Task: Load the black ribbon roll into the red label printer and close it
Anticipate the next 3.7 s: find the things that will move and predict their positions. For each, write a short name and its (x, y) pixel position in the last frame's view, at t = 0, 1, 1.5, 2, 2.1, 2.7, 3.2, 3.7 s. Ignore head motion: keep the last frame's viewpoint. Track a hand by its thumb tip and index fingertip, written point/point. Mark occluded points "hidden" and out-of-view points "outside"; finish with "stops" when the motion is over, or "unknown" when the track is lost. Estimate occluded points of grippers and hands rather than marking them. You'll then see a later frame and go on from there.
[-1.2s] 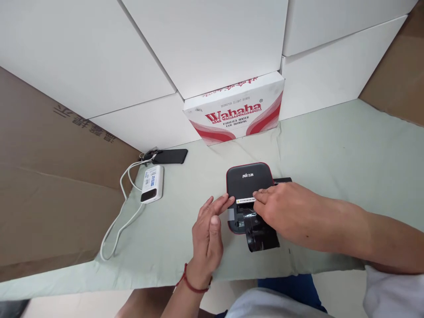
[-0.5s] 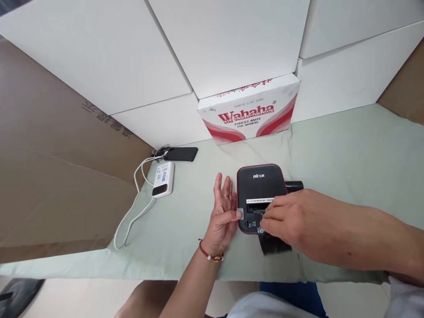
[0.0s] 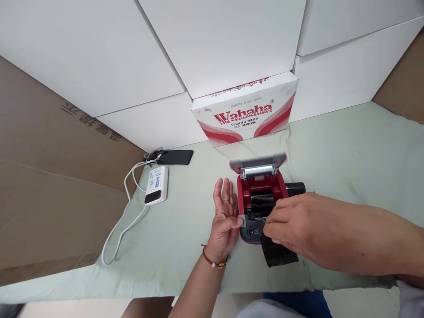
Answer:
black ribbon roll with smooth tail: (262, 201) (261, 201) (307, 177) (314, 181) stops
black ribbon roll with crinkled tail: (295, 189) (295, 189) (295, 189) (305, 189) (307, 189) (261, 195) (255, 202) (269, 237)
left hand: (242, 217)/(220, 179) (245, 218)/(237, 183) (243, 217)/(237, 183) (243, 221)/(237, 183) (243, 222)/(238, 183) (247, 231)/(241, 196) (260, 245)/(272, 239) (254, 252)/(270, 249)
right hand: (291, 233)/(286, 246) (272, 200)/(257, 198) (315, 173)/(302, 171) unknown

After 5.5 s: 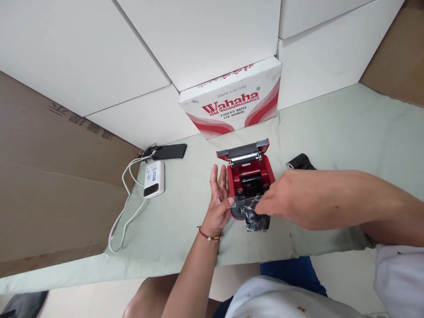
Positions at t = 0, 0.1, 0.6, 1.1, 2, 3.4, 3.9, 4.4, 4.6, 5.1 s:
black ribbon roll with smooth tail: (298, 163) (298, 163) (298, 163) (298, 163) hidden (256, 202) (256, 202) (253, 209) (253, 182) (252, 180)
black ribbon roll with crinkled tail: (252, 182) (252, 183) (252, 182) (285, 156) (292, 207) stops
left hand: (236, 197)/(216, 164) (235, 197)/(222, 165) (235, 196)/(229, 168) (234, 196)/(229, 168) (234, 195)/(228, 168) (214, 193)/(229, 175) (234, 200)/(230, 181) (237, 198)/(215, 165) (237, 198)/(220, 166) (236, 200)/(227, 168)
right hand: (282, 204)/(278, 213) (270, 189)/(266, 196) (258, 177)/(255, 179) (288, 159)/(278, 157) unknown

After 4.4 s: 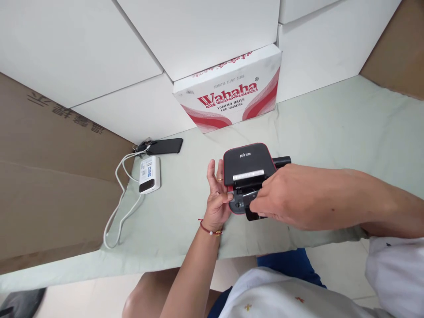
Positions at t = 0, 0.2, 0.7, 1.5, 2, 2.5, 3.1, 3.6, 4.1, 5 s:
black ribbon roll with smooth tail: (252, 203) (251, 176) (250, 175) (311, 183) stops
black ribbon roll with crinkled tail: (282, 163) (282, 163) (282, 163) (280, 165) (256, 176) (253, 174) (248, 172) (253, 184) (252, 200) (252, 200)
left hand: (235, 193)/(212, 160) (236, 193)/(217, 160) (235, 195)/(225, 163) (234, 193)/(227, 163) (235, 194)/(226, 164) (234, 193)/(226, 163) (235, 191)/(226, 168) (249, 221)/(264, 209) (219, 210)/(225, 186) (234, 195)/(205, 163)
right hand: (274, 210)/(278, 219) (261, 181)/(261, 187) (258, 174)/(251, 173) (290, 166)/(283, 163) (265, 178)/(253, 177) (258, 176)/(262, 179) (250, 149)/(234, 136) (260, 159)/(254, 161) (267, 191)/(267, 197) (267, 165)/(262, 173)

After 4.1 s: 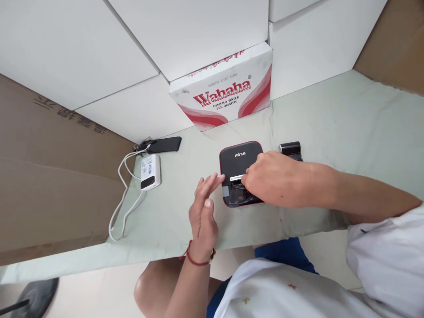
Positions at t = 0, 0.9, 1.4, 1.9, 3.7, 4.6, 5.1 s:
black ribbon roll with smooth tail: (290, 148) (290, 148) (290, 148) (290, 148) (251, 164) (242, 168) (242, 168)
black ribbon roll with crinkled tail: (244, 193) (244, 193) (244, 181) (243, 173) (274, 174) stops
left hand: (211, 201)/(217, 179) (227, 188)/(199, 159) (225, 186)/(215, 162) (224, 187)/(221, 166) (224, 186)/(222, 167) (223, 187)/(219, 165) (214, 188)/(226, 179)
right hand: (257, 183)/(258, 189) (256, 159)/(254, 167) (245, 171)/(246, 180) (245, 169)/(242, 169) (258, 170)/(255, 164) (240, 139)/(230, 129) (265, 178)/(269, 180)

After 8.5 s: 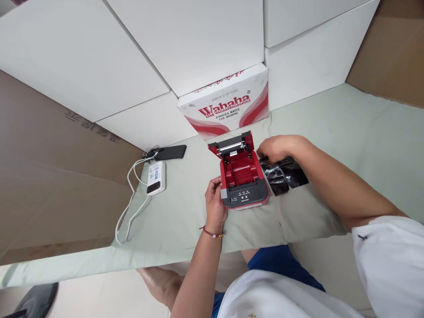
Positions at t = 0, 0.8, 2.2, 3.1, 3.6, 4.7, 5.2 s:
black ribbon roll with smooth tail: (291, 168) (291, 168) (291, 168) (291, 168) (291, 168) (291, 168) (283, 152)
black ribbon roll with crinkled tail: (255, 165) (242, 178) (241, 185) (245, 199) hidden (272, 151) (277, 189)
left hand: (225, 182)/(224, 180) (227, 183)/(224, 179) (219, 202)/(218, 181) (224, 189)/(201, 167) (224, 189)/(212, 172) (224, 190)/(223, 175) (224, 190)/(222, 175)

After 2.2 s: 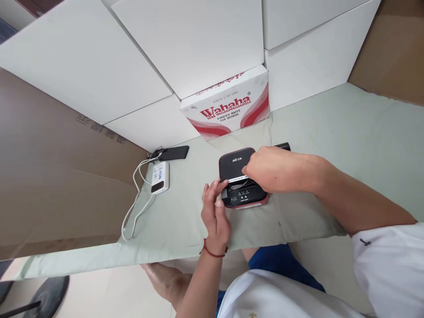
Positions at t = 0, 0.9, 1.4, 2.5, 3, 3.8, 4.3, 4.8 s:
black ribbon roll with smooth tail: (282, 148) (282, 148) (282, 148) (282, 148) (283, 153) (243, 170) (244, 180) (243, 177)
black ribbon roll with crinkled tail: (240, 185) (243, 199) hidden (269, 152) (274, 189) stops
left hand: (219, 201)/(218, 182) (224, 189)/(202, 167) (224, 189)/(213, 173) (224, 190)/(223, 175) stops
right hand: (267, 184)/(260, 181) (270, 203)/(264, 210) unknown

